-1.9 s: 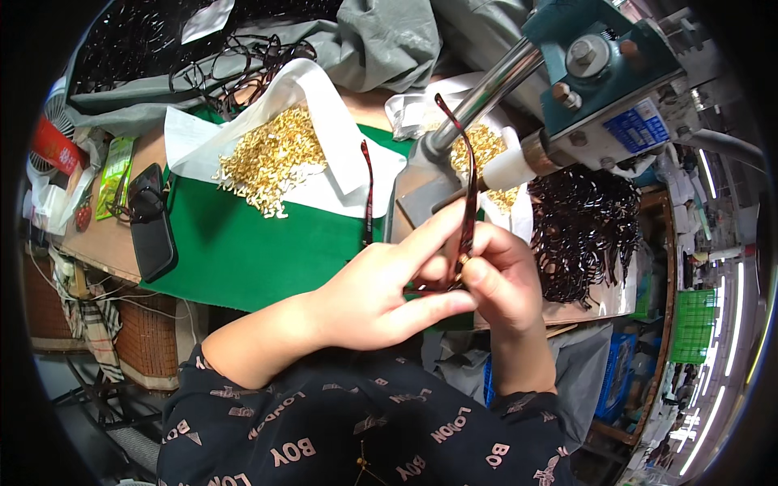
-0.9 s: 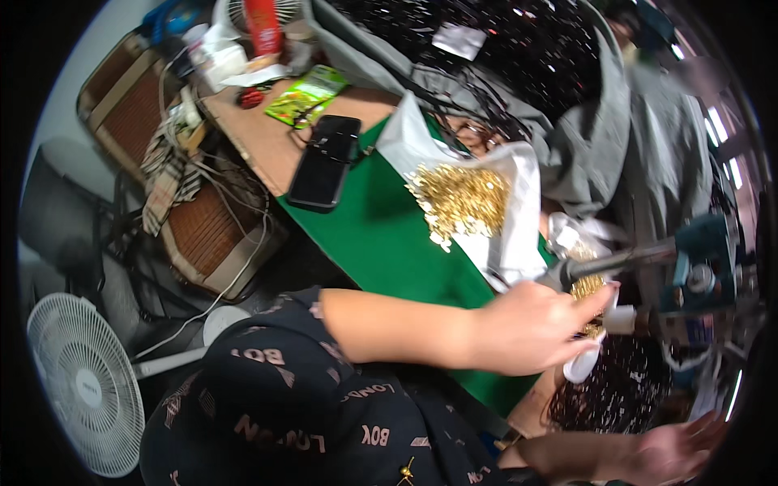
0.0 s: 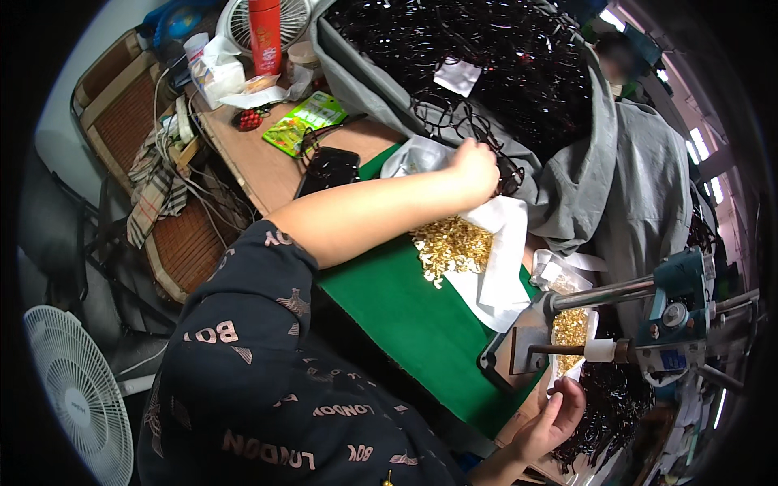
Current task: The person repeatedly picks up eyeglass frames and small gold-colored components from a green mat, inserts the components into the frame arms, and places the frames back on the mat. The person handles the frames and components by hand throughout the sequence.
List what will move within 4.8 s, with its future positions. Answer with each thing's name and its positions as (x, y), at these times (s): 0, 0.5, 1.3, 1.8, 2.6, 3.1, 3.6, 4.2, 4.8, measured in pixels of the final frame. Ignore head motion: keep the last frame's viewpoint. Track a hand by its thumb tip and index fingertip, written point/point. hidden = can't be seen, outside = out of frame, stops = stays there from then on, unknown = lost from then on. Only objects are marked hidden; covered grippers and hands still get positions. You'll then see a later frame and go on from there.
tortoiseshell eyeglass frame: (501, 174) (558, 98) (390, 238) (473, 332) (554, 357) (590, 353) (596, 353) (422, 319) (407, 303)
metal press lever with red knob: (723, 379) (723, 379) (723, 379) (723, 379) (723, 379) (723, 379) (688, 390) (718, 373) (718, 373)
left hand: (481, 189)/(479, 177) (539, 84)/(560, 84) (366, 266)/(401, 238) (483, 391)/(509, 363) (562, 374)/(581, 343) (609, 368)/(621, 335) (607, 366)/(621, 337) (420, 256)/(428, 244) (424, 352)/(449, 329)
right hand: (559, 397)/(570, 384) (471, 340)/(474, 330) (460, 289)/(467, 290) (488, 387)/(497, 381) (558, 404)/(549, 372) (584, 377)/(586, 368) unknown

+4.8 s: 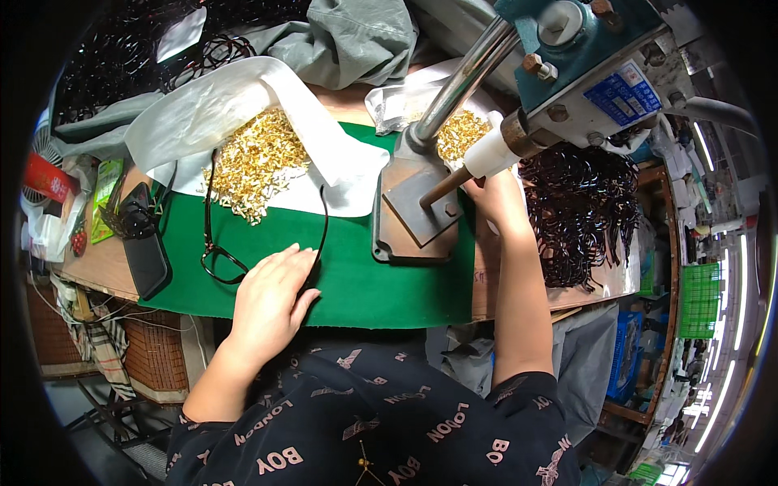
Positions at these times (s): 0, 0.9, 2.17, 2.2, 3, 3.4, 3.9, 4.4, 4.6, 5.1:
tortoiseshell eyeglass frame: (253, 267) (276, 265) (329, 243) (329, 243) (361, 265) (397, 275) (484, 188) (472, 179) (484, 173) (135, 249)
metal press lever with red knob: (720, 113) (720, 113) (720, 113) (720, 113) (720, 113) (720, 113) (720, 113) (685, 180) (703, 161) (722, 142)
left hand: (313, 294)/(313, 255) (330, 302)/(333, 245) (390, 280)/(391, 197) (390, 282)/(392, 198) (397, 296)/(406, 215) (419, 312)/(433, 202) (509, 201)/(483, 110) (501, 187)/(473, 116) (517, 189)/(489, 127) (172, 250)/(163, 239)
right hand: (469, 179)/(477, 169) (467, 235)/(469, 230) (395, 268)/(397, 261) (395, 271)/(398, 263) (404, 276)/(402, 268) (431, 266)/(426, 261) (560, 175)/(551, 178) unknown

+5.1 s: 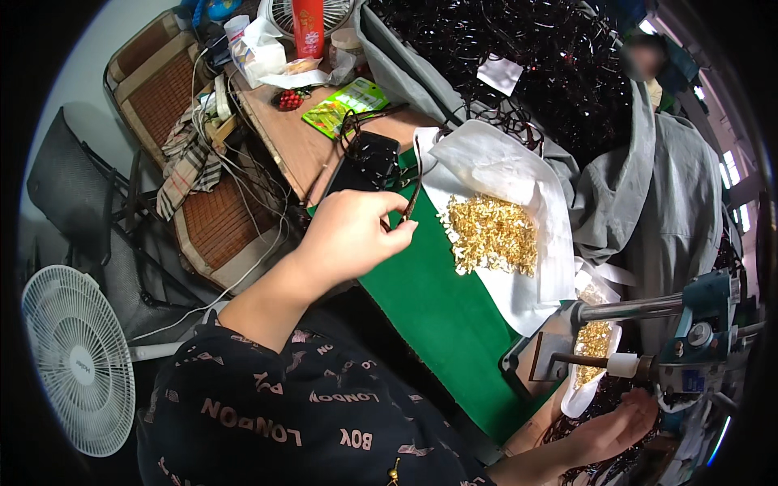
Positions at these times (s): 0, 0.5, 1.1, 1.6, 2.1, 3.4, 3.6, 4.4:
tortoiseshell eyeglass frame: (391, 194) (393, 172) stops
tortoiseshell eyeglass frame: hidden (499, 114) (498, 151) (409, 209) (453, 275) (481, 301) (476, 301) (502, 339)
left hand: (407, 226)/(402, 208) (481, 112)/(476, 106) (507, 106)/(537, 113) (364, 151)/(421, 125) (451, 311)/(481, 252) (489, 353)/(529, 319) (490, 349)/(527, 318) (504, 369)/(537, 320)
right hand: (641, 405)/(652, 398) (588, 402)/(602, 393) (485, 282)/(488, 276) (467, 281)/(475, 275) (476, 305)/(485, 297) (500, 343)/(512, 340) (502, 342)/(509, 340) (524, 352)/(542, 342)

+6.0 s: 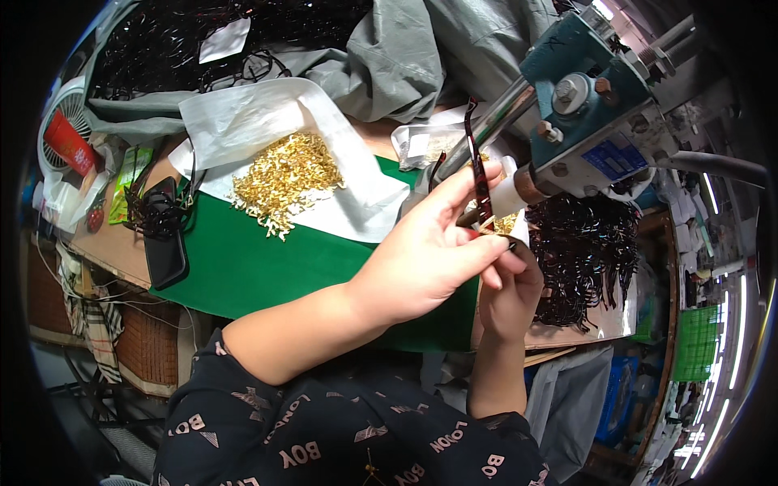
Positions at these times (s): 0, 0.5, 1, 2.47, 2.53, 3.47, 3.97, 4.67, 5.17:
tortoiseshell eyeglass frame: (480, 219) (515, 199) (477, 209) (340, 289) (346, 290) (481, 216) (188, 297) (158, 227) (158, 227)
left hand: (502, 242)/(498, 173) (536, 216)/(535, 173) (485, 204)/(492, 167) (388, 331)/(398, 254) (388, 335)/(403, 255) (530, 229)/(518, 184) (306, 258)/(274, 220) (207, 133)/(207, 124) (272, 110)/(263, 104)

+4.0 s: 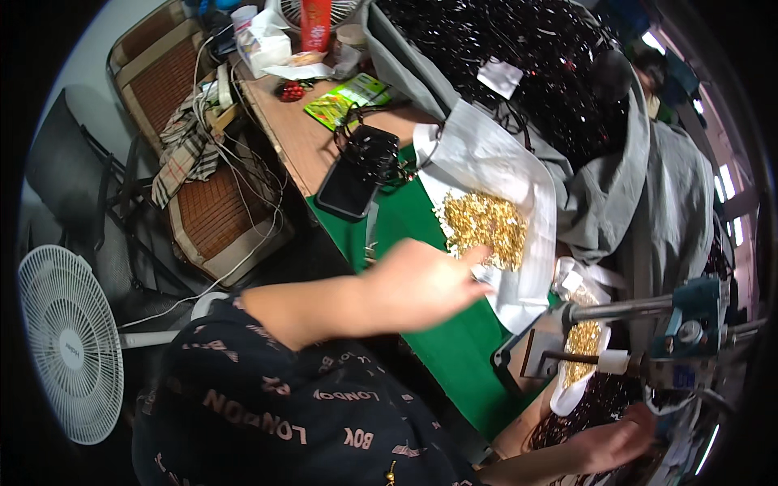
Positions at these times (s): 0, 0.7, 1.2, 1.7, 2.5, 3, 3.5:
tortoiseshell eyeglass frame: (389, 255) (393, 179) stops
tortoiseshell eyeglass frame: hidden hidden (511, 161) (500, 166) (455, 143) (446, 201) (482, 297)
left hand: (489, 305)/(483, 260) (442, 134)/(445, 126) (498, 164)/(492, 152) (487, 174)/(496, 165) (502, 108)/(506, 64) (424, 214)/(451, 168) (492, 337)/(523, 295)
right hand: (633, 433)/(654, 416) (568, 378)/(573, 368) (529, 364)/(533, 356) (495, 340)/(498, 332) (456, 277)/(462, 271) (453, 268)/(458, 263) (509, 327)/(507, 321)

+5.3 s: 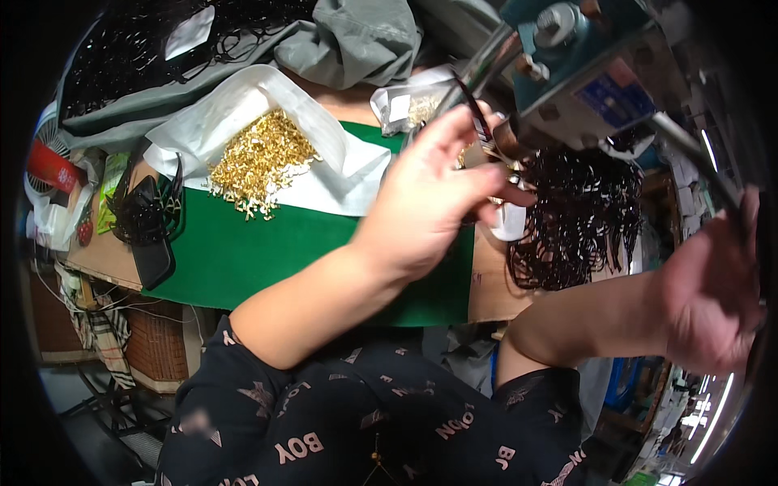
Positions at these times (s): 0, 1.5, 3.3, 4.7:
tortoiseshell eyeglass frame: (496, 164) (341, 257) (165, 291) hidden
left hand: (500, 172)/(499, 120) (392, 302)/(404, 225) (230, 239)/(196, 201) (318, 272)/(362, 221)

